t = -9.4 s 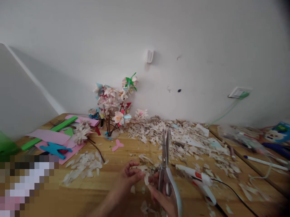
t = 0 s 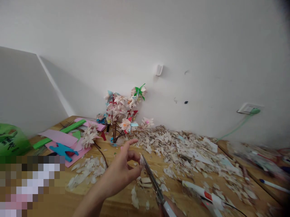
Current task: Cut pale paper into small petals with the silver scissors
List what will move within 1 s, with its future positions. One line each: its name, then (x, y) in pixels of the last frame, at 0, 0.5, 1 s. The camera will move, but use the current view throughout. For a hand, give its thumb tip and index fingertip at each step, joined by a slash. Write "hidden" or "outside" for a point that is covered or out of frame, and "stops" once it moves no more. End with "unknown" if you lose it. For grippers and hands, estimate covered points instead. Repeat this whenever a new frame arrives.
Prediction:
silver scissors: (159, 194) (165, 185) (171, 174)
small pale paper piece: (141, 161) (141, 162) (157, 189)
left hand: (143, 166)/(139, 142) (142, 164)/(139, 142) (156, 195)/(158, 161)

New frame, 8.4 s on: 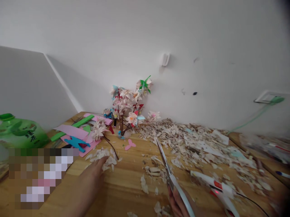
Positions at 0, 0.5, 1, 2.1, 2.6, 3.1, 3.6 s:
silver scissors: hidden (176, 164) hidden (180, 167) (171, 165) (169, 168) (174, 167)
left hand: (99, 171)/(106, 158) (144, 208)/(150, 183) (165, 180)/(166, 167) (167, 192)/(160, 176) (159, 179)/(152, 169) (161, 175)/(151, 167) (160, 172)/(154, 167)

